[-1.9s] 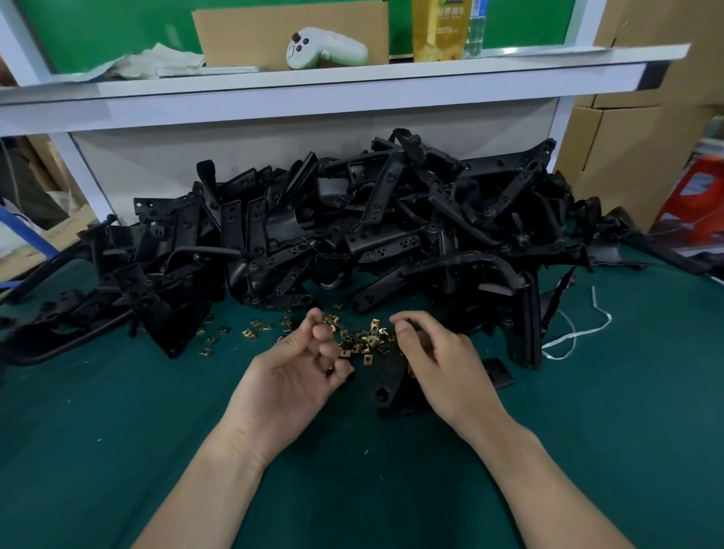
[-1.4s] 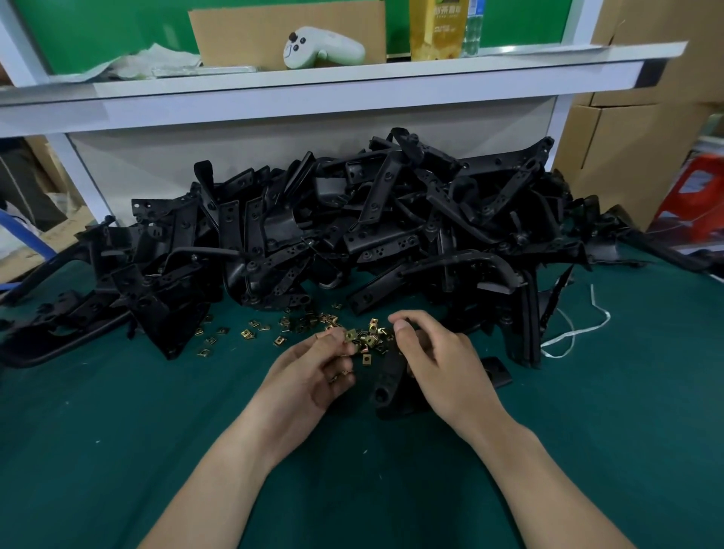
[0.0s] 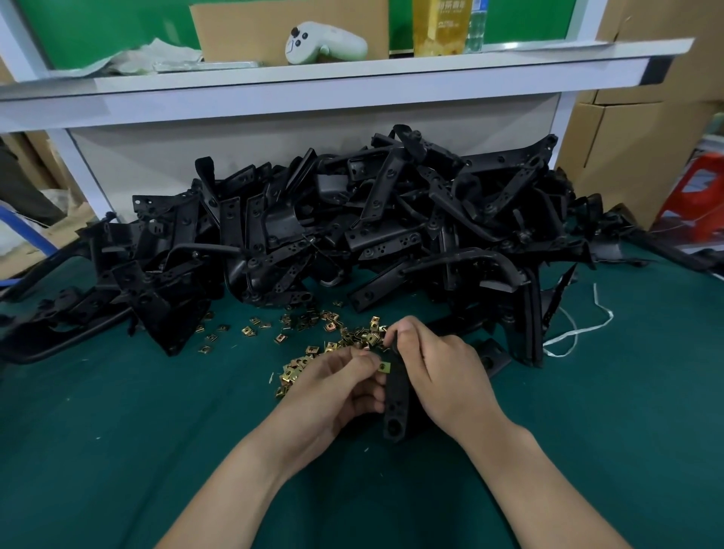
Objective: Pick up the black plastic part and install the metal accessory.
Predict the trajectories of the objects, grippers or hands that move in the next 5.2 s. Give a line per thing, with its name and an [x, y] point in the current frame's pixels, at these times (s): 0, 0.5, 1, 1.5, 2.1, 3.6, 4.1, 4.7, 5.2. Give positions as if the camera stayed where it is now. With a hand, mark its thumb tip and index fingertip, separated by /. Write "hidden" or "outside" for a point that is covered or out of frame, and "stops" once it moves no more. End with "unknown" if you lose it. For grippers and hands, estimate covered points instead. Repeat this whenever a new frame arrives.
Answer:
black plastic bracket: [403, 402] [401, 401] [382, 358] [416, 373] [410, 381] [405, 387] stops
small brass clip: hidden hidden hidden hidden hidden hidden hidden [382, 329] [388, 343]
left hand: [379, 360]/[382, 366] [380, 358]/[387, 367] [396, 356]/[385, 329] [385, 383]/[379, 358] [382, 342]/[386, 330] [377, 338]/[392, 321] [382, 339]/[394, 320] [378, 329]/[387, 341] [375, 334]/[394, 327]
right hand: [404, 323]/[388, 340] [405, 324]/[393, 335] [402, 318]/[398, 329] [434, 309]/[436, 341] [425, 310]/[419, 341] [419, 312]/[413, 343] stops

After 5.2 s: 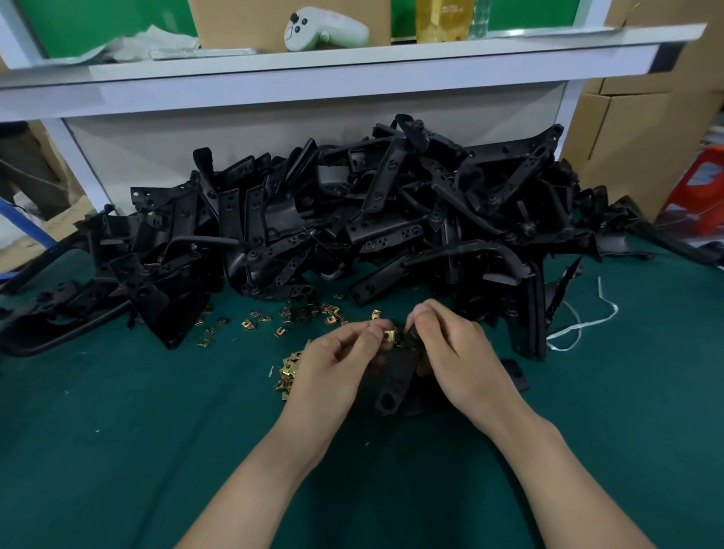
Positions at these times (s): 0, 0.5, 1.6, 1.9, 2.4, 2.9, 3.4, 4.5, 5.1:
black plastic bracket: [405, 380] [403, 383] [401, 391] [398, 360] [392, 362] [416, 370] [418, 371] [414, 401] [412, 402]
small brass clip: [389, 336] [394, 343] [401, 353] [401, 333] [400, 344] [420, 338] [420, 339] [400, 371] [400, 366]
left hand: [376, 327]/[395, 321] [385, 330]/[401, 327] [390, 337]/[405, 340] [409, 347]/[403, 324] [412, 360]/[396, 346] [371, 339]/[356, 320] [362, 360]/[356, 339] [364, 323]/[372, 326] [383, 331]/[384, 327]
right hand: [419, 309]/[413, 340] [417, 309]/[413, 341] [413, 316]/[415, 338] [419, 303]/[422, 330] [408, 305]/[410, 338] [431, 296]/[433, 335] [431, 300]/[433, 336] [386, 324]/[377, 328] [390, 317]/[370, 312]

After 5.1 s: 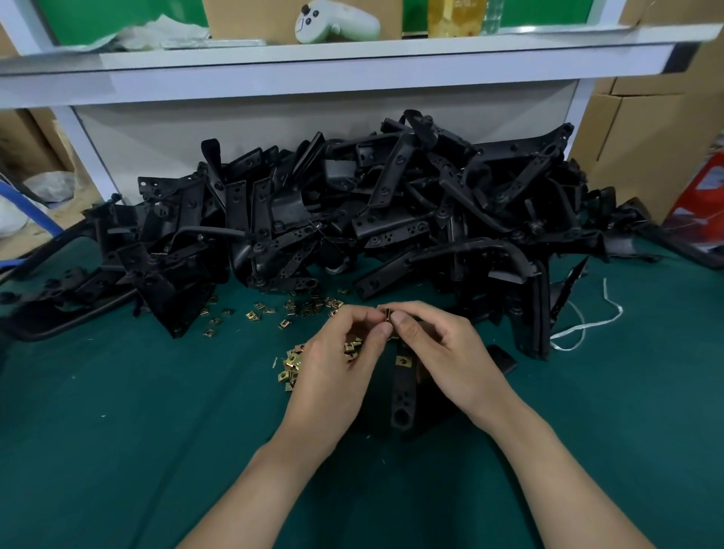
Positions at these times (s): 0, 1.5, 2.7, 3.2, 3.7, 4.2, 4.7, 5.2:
black plastic bracket: [415, 396] [419, 410] [422, 415] [420, 410] [421, 370] [423, 351] stops
small brass clip: [404, 361] [399, 378] [399, 385] [397, 380] [414, 335] hidden hidden hidden
small brass clip: [387, 316] [381, 319] [390, 322] [376, 312] [384, 317] [387, 327] [391, 335] [391, 338]
left hand: [388, 326]/[389, 321] [368, 310]/[383, 320] [378, 320]/[393, 311] [368, 314]/[375, 302] [379, 322]/[386, 307] [379, 331]/[398, 324] [379, 332]/[399, 324] [381, 335]/[401, 329]
right hand: [395, 311]/[375, 306] [384, 321]/[368, 329] [388, 329]/[363, 330] [388, 324]/[366, 317] [416, 301]/[400, 296] [423, 300]/[411, 291] [421, 301]/[408, 296] [418, 303]/[405, 299]

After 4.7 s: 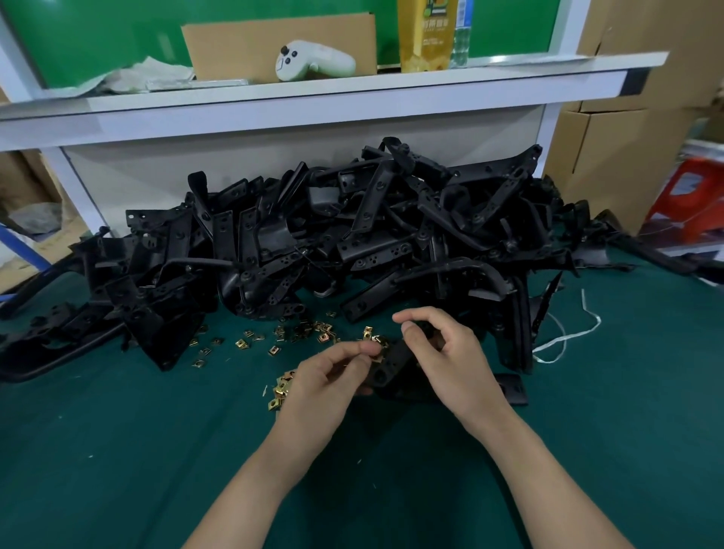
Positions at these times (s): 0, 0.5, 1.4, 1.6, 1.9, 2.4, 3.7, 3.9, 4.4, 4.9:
black plastic bracket: [407, 376] [405, 375] [405, 377] [406, 378] [407, 378] [402, 363] [389, 380] [394, 393] [393, 395] [391, 400]
small brass clip: [377, 358] [377, 361] [377, 362] [380, 365] [381, 363] [382, 359] [350, 335] [349, 340] stops
left hand: [366, 355]/[385, 347] [367, 358]/[386, 352] [367, 357]/[388, 351] [371, 358]/[390, 349] [372, 357]/[383, 346] [394, 372]/[390, 343] [362, 347]/[358, 326] [363, 350]/[358, 331] stops
right hand: [405, 323]/[392, 318] [402, 324]/[389, 321] [400, 326]/[388, 322] [400, 326]/[387, 322] [401, 325]/[388, 320] [404, 322]/[391, 317] [378, 337]/[384, 315] [373, 344]/[383, 324] [372, 350]/[378, 332] [370, 351]/[374, 332]

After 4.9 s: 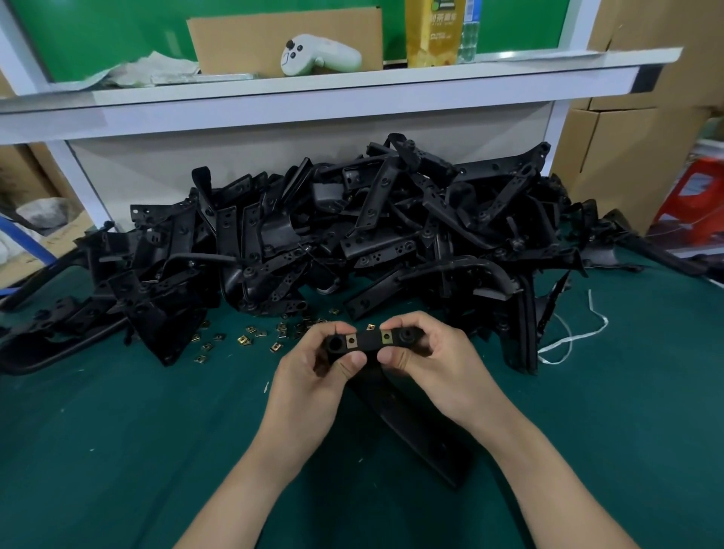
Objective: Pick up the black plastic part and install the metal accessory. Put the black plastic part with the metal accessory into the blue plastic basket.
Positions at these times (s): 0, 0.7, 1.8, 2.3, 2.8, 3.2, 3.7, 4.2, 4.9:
black plastic bracket: [394, 398] [373, 284] [381, 277] [384, 278] [386, 397] [388, 392] [389, 390] [560, 412] hidden
small brass clip: [387, 337] hidden [389, 335] [389, 339] [380, 333] [385, 333] [385, 332] [572, 346] hidden
small brass clip: [352, 341] [344, 336] [348, 335] [348, 338] [338, 337] [346, 340] [347, 340] [517, 348] hidden
left hand: [361, 351]/[360, 332] [340, 344]/[338, 323] [342, 348]/[333, 288] [334, 352]/[332, 305] [322, 320]/[342, 343] [365, 349]/[355, 327] [362, 352]/[354, 328] [525, 361]/[520, 341] outside
right hand: [373, 349]/[377, 330] [388, 348]/[379, 339] [368, 349]/[375, 311] [366, 354]/[374, 321] [358, 353]/[366, 320] [375, 351]/[374, 322] [370, 345]/[372, 322] [574, 310]/[539, 325] outside

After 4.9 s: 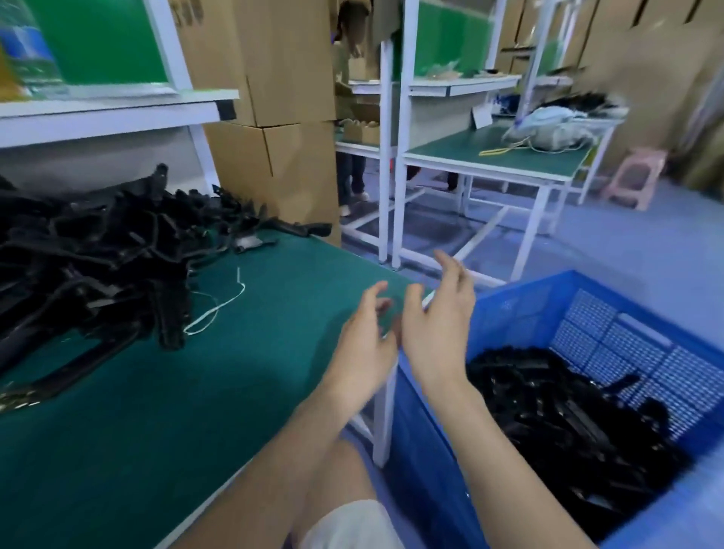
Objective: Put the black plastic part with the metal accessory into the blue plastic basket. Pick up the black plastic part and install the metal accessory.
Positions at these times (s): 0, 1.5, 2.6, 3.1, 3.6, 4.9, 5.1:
black plastic bracket: hidden outside [86, 403] [79, 402] [49, 407] stops
left hand: [397, 324]/[384, 285] outside outside outside outside outside outside
right hand: [420, 285]/[436, 251] outside [85, 322]/[39, 333] [84, 322]/[27, 338] [51, 329]/[46, 335] [58, 332]/[43, 336] [58, 331]/[44, 336]

